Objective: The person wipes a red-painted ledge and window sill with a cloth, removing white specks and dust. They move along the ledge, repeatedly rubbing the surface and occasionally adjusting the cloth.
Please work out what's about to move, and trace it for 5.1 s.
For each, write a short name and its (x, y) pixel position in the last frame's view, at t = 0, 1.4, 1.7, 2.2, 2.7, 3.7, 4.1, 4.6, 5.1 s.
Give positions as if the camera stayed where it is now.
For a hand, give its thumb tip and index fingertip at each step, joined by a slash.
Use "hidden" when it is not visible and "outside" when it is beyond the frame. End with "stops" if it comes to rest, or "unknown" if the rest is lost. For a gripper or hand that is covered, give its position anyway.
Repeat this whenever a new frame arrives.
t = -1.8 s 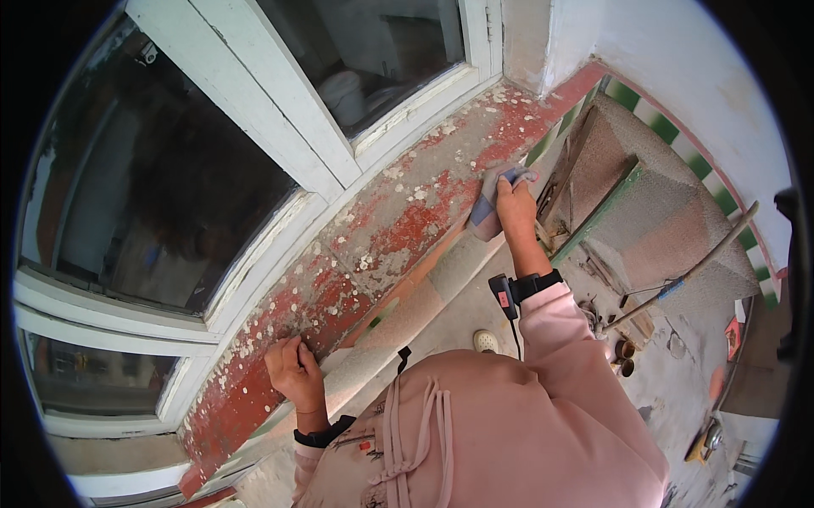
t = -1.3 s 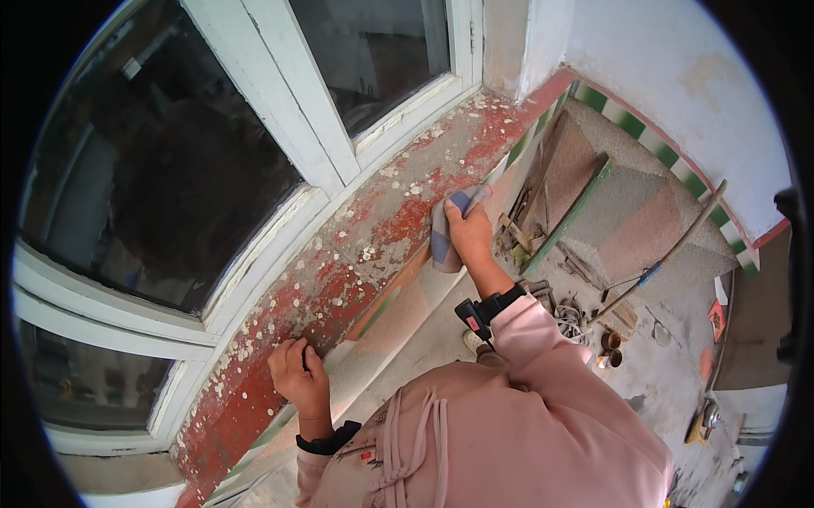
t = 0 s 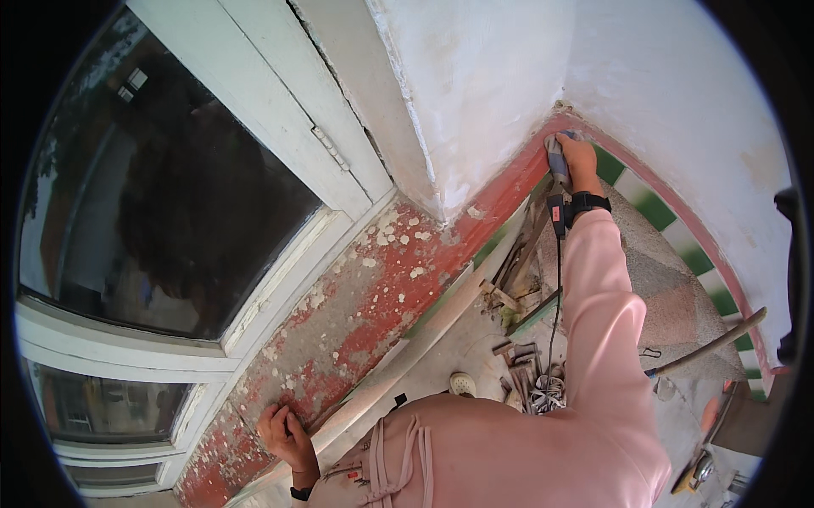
gray and blue checked cloth with pink trim: (557, 155) (346, 326) (312, 270) (308, 357) (286, 405) (530, 197) (558, 170) (547, 190) (489, 268)
left hand: (288, 416)/(285, 410) (307, 414)/(298, 409) (300, 411)/(292, 407) (300, 412)/(291, 407) (277, 426)/(255, 414) (325, 374)/(312, 359) (323, 374)/(312, 360) (333, 373)/(324, 360) (340, 371)/(331, 357)
right hand: (556, 134)/(566, 148) (342, 327)/(332, 306) (330, 307)/(287, 292) (335, 358)/(306, 334) (307, 409)/(286, 406) (534, 189)/(546, 178) (559, 161)/(570, 152) (550, 165)/(557, 165) (490, 258)/(502, 241)

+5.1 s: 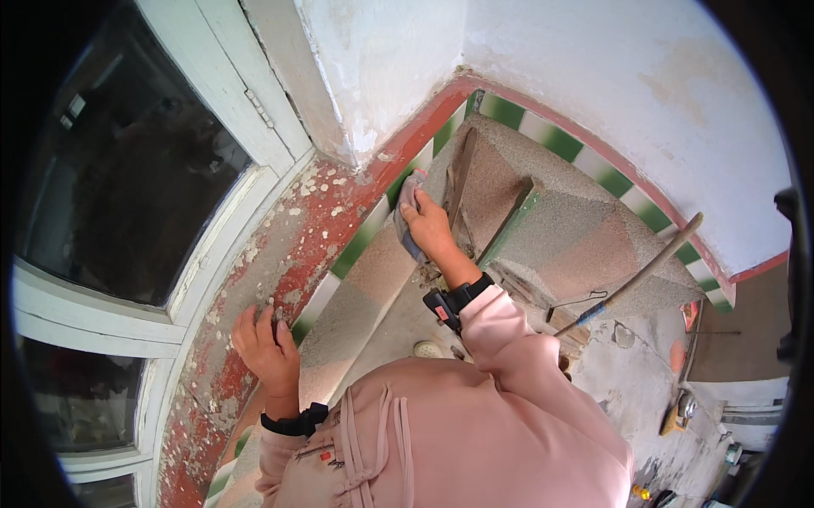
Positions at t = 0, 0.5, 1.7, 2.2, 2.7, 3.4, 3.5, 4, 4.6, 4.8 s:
gray and blue checked cloth with pink trim: (408, 213) (524, 101) (616, 220) (529, 142) (491, 152) (447, 112) (429, 122) (401, 151) (457, 87) (448, 96)
left hand: (279, 323)/(269, 308) (276, 328)/(267, 313) (267, 330)/(261, 317) (268, 334)/(263, 323) (266, 333)/(262, 324) (274, 326)/(270, 316) stops
right hand: (407, 202)/(417, 188) (515, 105)/(527, 85) (618, 211)/(635, 211) (531, 132)/(550, 141) (487, 146)/(487, 139) (454, 122)/(440, 109) (438, 139)/(423, 126) (418, 168)/(397, 158) (465, 96)/(453, 89) (451, 108)/(443, 105)

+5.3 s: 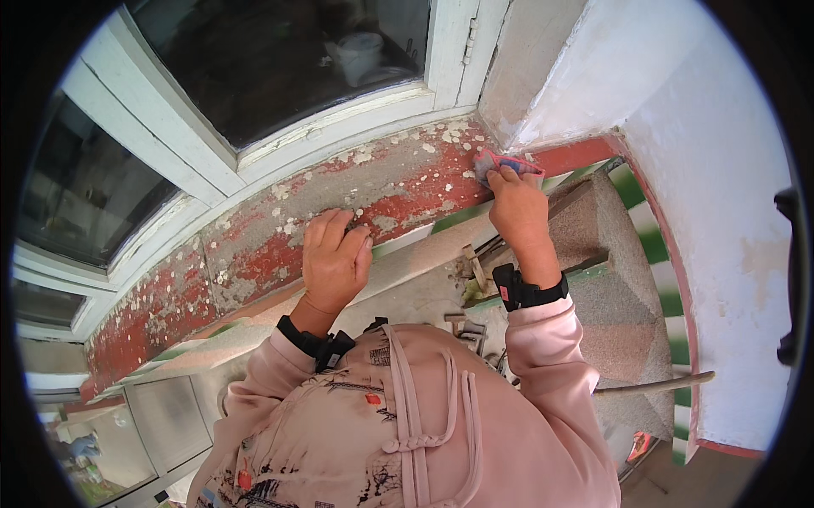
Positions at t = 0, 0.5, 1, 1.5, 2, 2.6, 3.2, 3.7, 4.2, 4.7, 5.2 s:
gray and blue checked cloth with pink trim: (504, 168) (444, 165) (437, 138) (305, 202) (428, 144) (428, 144) (307, 221) (316, 219) (286, 225) (151, 303) (240, 239)
left hand: (365, 242)/(363, 230) (367, 243)/(365, 233) (315, 253)/(314, 243) (253, 255)/(252, 247) (259, 256)/(258, 248) (256, 255)/(255, 248) (259, 253)/(258, 249) (326, 236)/(307, 199) (334, 265)/(326, 222) (181, 299)/(161, 281) (292, 269)/(276, 238)
right hand: (501, 191)/(492, 178) (467, 148)/(468, 118) (422, 170)/(426, 149) (323, 242)/(309, 223) (410, 177)/(410, 160) (424, 174)/(424, 157) (344, 184)/(337, 166) (391, 170)/(383, 167) (400, 166)/(392, 162) (409, 162)/(401, 156) (410, 162)/(405, 157)

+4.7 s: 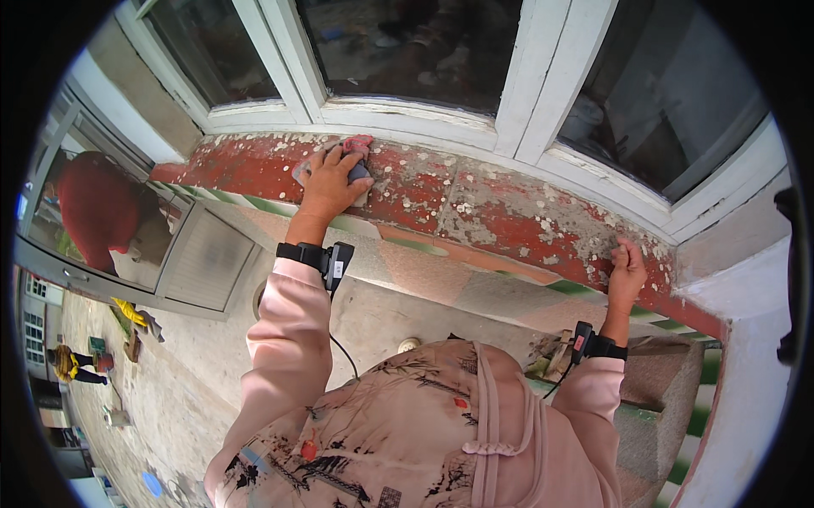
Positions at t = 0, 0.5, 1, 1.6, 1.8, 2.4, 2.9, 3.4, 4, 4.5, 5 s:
gray and blue checked cloth with pink trim: (341, 163) (481, 192) (457, 189) (260, 156) (248, 157) (265, 154) (215, 150) (240, 165) (250, 157) (260, 172) (264, 183)
left hand: (374, 185)/(367, 156) (505, 250)/(513, 218) (459, 240)/(474, 205) (269, 174)/(268, 150) (267, 169)/(264, 148) (266, 183)/(276, 158) (220, 157)/(220, 143) (253, 182)/(252, 159) (218, 155)/(227, 141) (272, 205)/(264, 173) (255, 205)/(255, 194)
right hand: (621, 246)/(619, 238) (621, 246)/(619, 240) (624, 251)/(620, 243) (536, 215)/(534, 207) (538, 217)/(536, 211) (538, 220)/(537, 215) (555, 224)/(553, 217) (534, 218)/(534, 212) (526, 214)/(525, 207) stops

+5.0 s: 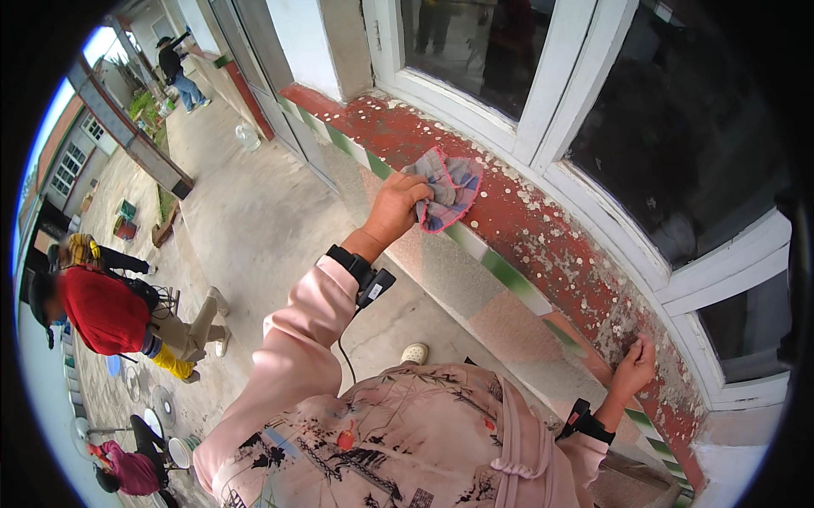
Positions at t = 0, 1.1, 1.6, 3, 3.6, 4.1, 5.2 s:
gray and blue checked cloth with pink trim: (443, 188) (268, 317) (275, 198) (306, 97) (355, 129) (317, 102) (304, 175)
left hand: (419, 203)/(429, 194) (257, 315)/(257, 310) (268, 201)/(266, 194) (310, 94)/(316, 87) (365, 139)/(371, 128) (323, 105)/(326, 97) (309, 160)/(316, 150)
right hand: (639, 343)/(640, 336) (453, 191)/(450, 185) (456, 162)/(456, 157) (467, 174)/(472, 170) (465, 173)/(469, 170) (466, 173)/(469, 170) (299, 196)/(314, 183)

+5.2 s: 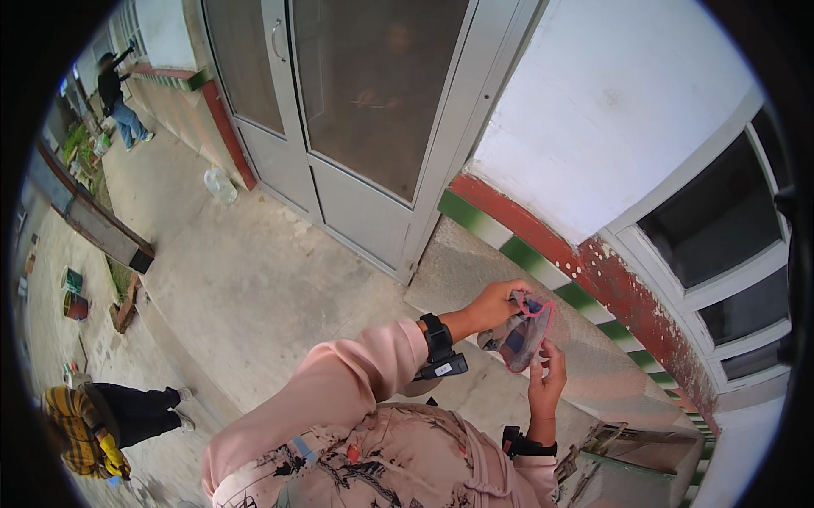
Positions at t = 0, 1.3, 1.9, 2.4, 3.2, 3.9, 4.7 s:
gray and blue checked cloth with pink trim: (519, 330) (604, 279) (590, 267) (642, 312) (602, 263) (596, 283) (622, 361)
left hand: (517, 308)/(531, 298) (521, 211)/(518, 209) (519, 212)/(516, 212) (517, 211)/(515, 210) stops
right hand: (529, 361)/(543, 343) (636, 292)/(654, 288) (564, 273)/(580, 257) (630, 315)/(638, 309) (589, 277)/(594, 264) (576, 291)/(585, 283) (639, 363)/(637, 355)

